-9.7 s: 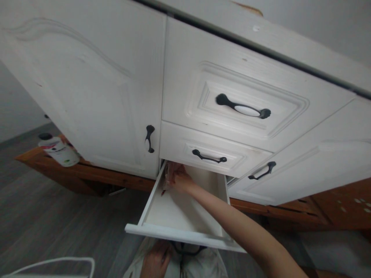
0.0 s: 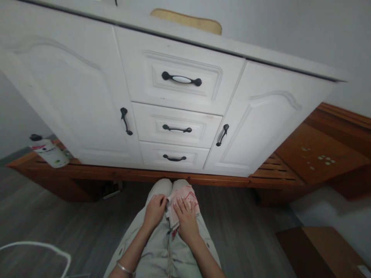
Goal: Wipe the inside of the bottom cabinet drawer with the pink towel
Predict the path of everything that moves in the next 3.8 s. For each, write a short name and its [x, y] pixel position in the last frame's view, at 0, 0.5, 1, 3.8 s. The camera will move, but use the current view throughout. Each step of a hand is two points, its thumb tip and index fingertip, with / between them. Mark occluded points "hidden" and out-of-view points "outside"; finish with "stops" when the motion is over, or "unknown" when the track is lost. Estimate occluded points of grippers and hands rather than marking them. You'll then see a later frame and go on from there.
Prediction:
pink towel with red print: [183, 204] [184, 205] [187, 208] [192, 203]
left hand: [167, 197]/[167, 202] [168, 198]/[168, 202] [167, 197]/[168, 202] [154, 207]/[162, 213]
right hand: [174, 222]/[173, 204] [178, 215]/[174, 207] [183, 211]/[182, 215] [197, 203]/[193, 201]

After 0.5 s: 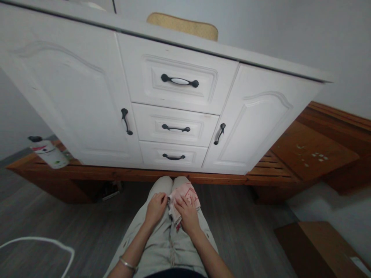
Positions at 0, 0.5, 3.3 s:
pink towel with red print: [184, 202] [187, 205] [191, 199]
left hand: [167, 196]/[168, 200] [167, 195]/[167, 200] [155, 203]/[162, 209]
right hand: [177, 212]/[173, 204] [183, 208]/[182, 212] [196, 199]/[192, 198]

